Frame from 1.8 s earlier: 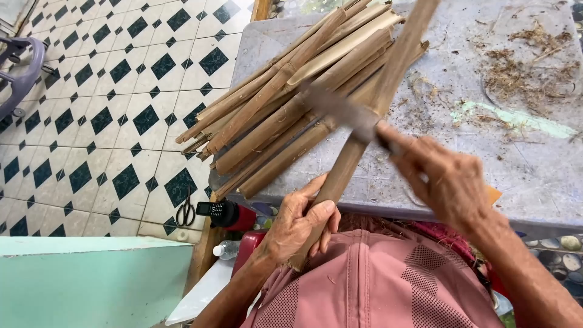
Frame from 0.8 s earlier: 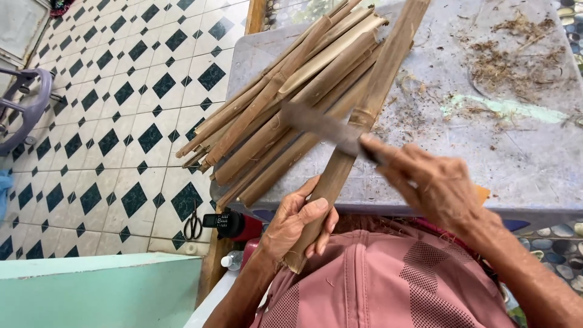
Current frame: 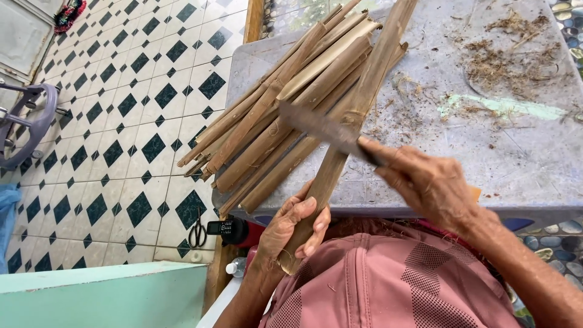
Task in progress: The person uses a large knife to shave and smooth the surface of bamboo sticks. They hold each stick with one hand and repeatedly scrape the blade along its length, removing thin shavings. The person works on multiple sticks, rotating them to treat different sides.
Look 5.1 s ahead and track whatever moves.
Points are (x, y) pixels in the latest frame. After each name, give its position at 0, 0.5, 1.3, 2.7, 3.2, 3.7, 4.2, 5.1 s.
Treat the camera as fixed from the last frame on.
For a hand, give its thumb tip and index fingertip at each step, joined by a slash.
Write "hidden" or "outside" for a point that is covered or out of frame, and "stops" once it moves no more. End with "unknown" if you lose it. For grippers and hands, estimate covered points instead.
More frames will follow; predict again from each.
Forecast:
large knife with wooden handle: (364, 149) (365, 152) (445, 114) (484, 91) (448, 127) (446, 130) (446, 135) (447, 139)
split bamboo stick: (350, 128) (351, 130) (355, 119) (378, 112) (397, 140) (398, 145) (392, 155) (389, 158)
left hand: (310, 202)/(320, 179) (314, 202)/(327, 188) (309, 214)/(324, 198) (318, 217)/(313, 179) (326, 217)/(320, 181) (336, 237)/(330, 196) (334, 232)/(340, 201) (333, 227)/(337, 197)
right hand: (386, 171)/(372, 144) (381, 172)/(364, 144) (453, 130)/(452, 97) (495, 112)/(488, 75) (463, 124)/(444, 142) (460, 126)/(447, 144) (460, 123)/(450, 154) (460, 123)/(453, 158)

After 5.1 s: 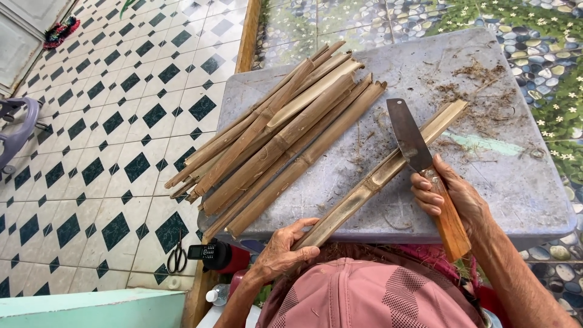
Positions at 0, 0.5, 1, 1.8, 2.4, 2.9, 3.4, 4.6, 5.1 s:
large knife with wooden handle: (423, 169) (422, 169) (421, 168) (403, 174) (360, 190) (366, 195) (367, 182) (355, 192) (387, 186)
split bamboo stick: (372, 184) (372, 184) (369, 187) (363, 161) (353, 148) (353, 153) (347, 151) (332, 141) (341, 141)
left hand: (319, 250)/(323, 220) (320, 250)/(322, 219) (319, 253)/(322, 225) (309, 249)/(319, 229) (314, 245)/(322, 229) (315, 245)/(319, 235) (312, 246)/(310, 254) (305, 234)/(310, 230) (305, 238)/(312, 230)
right hand: (433, 154)/(428, 186) (433, 155)/(428, 186) (431, 155)/(425, 188) (404, 183)/(422, 137) (378, 207)/(363, 183) (376, 205)/(361, 184) (380, 200)/(367, 172) (369, 196)/(347, 183) (387, 194)/(377, 167)

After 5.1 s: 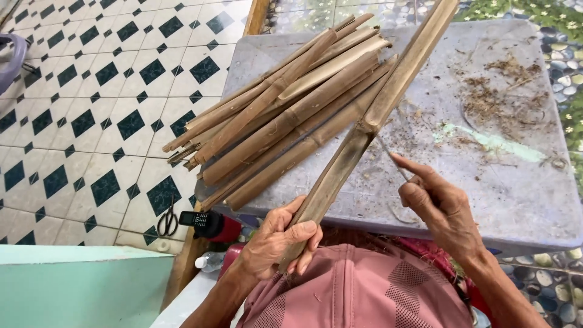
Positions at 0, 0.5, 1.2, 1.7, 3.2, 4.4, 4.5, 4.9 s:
large knife with wooden handle: (408, 180) (411, 163) (412, 172) (421, 172) (418, 172) (435, 157) (440, 154) (472, 136)
split bamboo stick: (369, 126) (372, 133) (359, 149) (365, 153) (390, 143) (403, 145) (413, 155) (431, 141)
left hand: (317, 225)/(323, 217) (320, 231)/(328, 216) (323, 226)/(323, 228) (326, 228)/(331, 205) (326, 233)/(333, 221) (325, 238)/(332, 229) (324, 243)/(339, 227) (303, 236)/(320, 202)
right hand: (407, 189)/(399, 158) (416, 181)/(416, 151) (409, 189)/(410, 157) (418, 187)/(418, 155) (421, 173)/(416, 184) (438, 148)/(418, 133) (443, 144)/(416, 131) (476, 123)/(462, 132)

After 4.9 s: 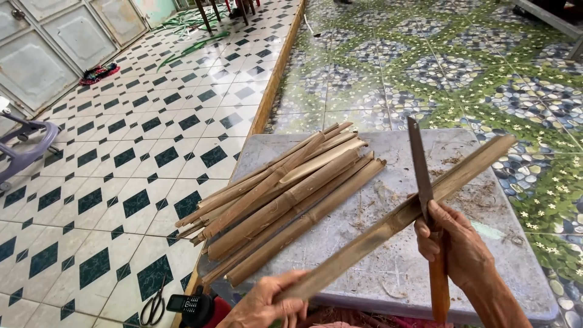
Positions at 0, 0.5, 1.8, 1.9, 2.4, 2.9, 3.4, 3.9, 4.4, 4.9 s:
large knife with wooden handle: (430, 215) (388, 226) (430, 226) (434, 222) (396, 221) (372, 268) (380, 264) (383, 258) (385, 264) (376, 262)
split bamboo stick: (399, 219) (347, 220) (368, 251) (369, 250) (345, 242) (337, 241) (334, 245) (343, 248) (338, 250) (336, 247)
left hand: (301, 303)/(315, 272) (337, 264)/(354, 252) (342, 296)/(355, 281) (336, 298)/(351, 280) (324, 280)/(337, 261) (321, 277)/(332, 265) (320, 276)/(331, 259) (326, 285)/(338, 268) (324, 284)/(335, 269) (322, 282)/(334, 260)
right hand: (431, 205)/(423, 212) (392, 213)/(380, 220) (428, 224)/(415, 204) (427, 217)/(421, 211) (402, 245)/(397, 215) (371, 281)/(358, 251) (385, 279)/(378, 247) (384, 272)/(377, 240) (382, 275)/(376, 245) (382, 274)/(373, 248)

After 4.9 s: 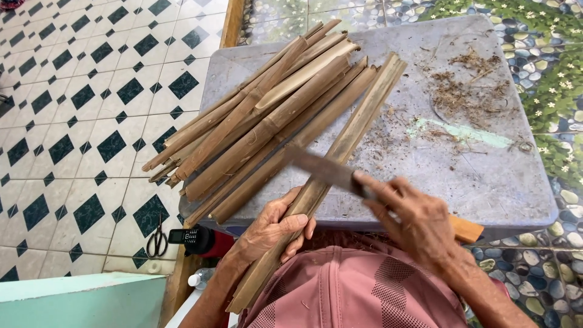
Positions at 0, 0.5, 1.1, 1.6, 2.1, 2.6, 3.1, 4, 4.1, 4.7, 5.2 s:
large knife with wooden handle: (369, 190) (418, 138) (441, 117) (404, 138) (384, 175) (396, 164) (448, 124) (502, 72) (498, 59) (533, 57) (525, 56)
split bamboo stick: (322, 179) (334, 182) (333, 193) (329, 185) (319, 169) (325, 173) (323, 178) (329, 176) (328, 181) stops
left hand: (308, 219)/(322, 192) (311, 229)/(324, 211) (311, 241)/(326, 217) (306, 234)/(321, 207) (292, 221)/(299, 179) (288, 226)/(306, 181) (287, 225)/(307, 188) (296, 225)/(304, 190) (297, 227)/(306, 192) (290, 228)/(306, 194) (286, 224)/(304, 197)
right hand: (376, 202)/(365, 174) (420, 148)/(419, 123) (440, 127)/(443, 101) (412, 148)/(406, 124) (389, 190)/(383, 160) (400, 175)/(395, 148) (444, 136)/(450, 111) (472, 83)/(471, 56) (469, 66)/(457, 53) (500, 47)/(496, 60) (490, 51)/(470, 60)

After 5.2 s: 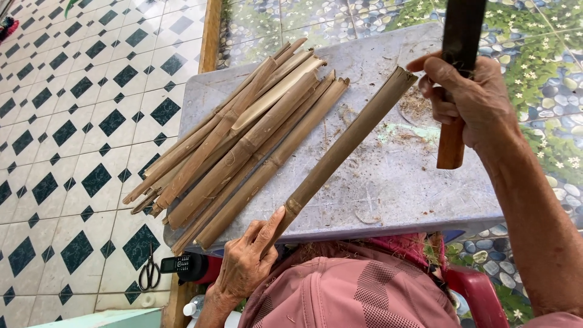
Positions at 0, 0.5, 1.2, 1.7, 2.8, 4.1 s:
large knife with wooden handle: (458, 64) (431, 87) (388, 164) (338, 211) (365, 164) (363, 154)
split bamboo stick: (302, 196) (298, 197) (293, 188) (295, 185) (303, 184) (293, 177)
left hand: (267, 242)/(279, 214) (278, 235)/(265, 203) (270, 236)/(267, 213) (271, 236)/(273, 203) (277, 236)/(279, 204) (267, 234)/(267, 204)
right hand: (427, 62)/(413, 71) (404, 94)/(410, 108) (383, 167)/(380, 136) (336, 223)/(324, 194) (370, 175)/(362, 145) (369, 168)/(365, 138)

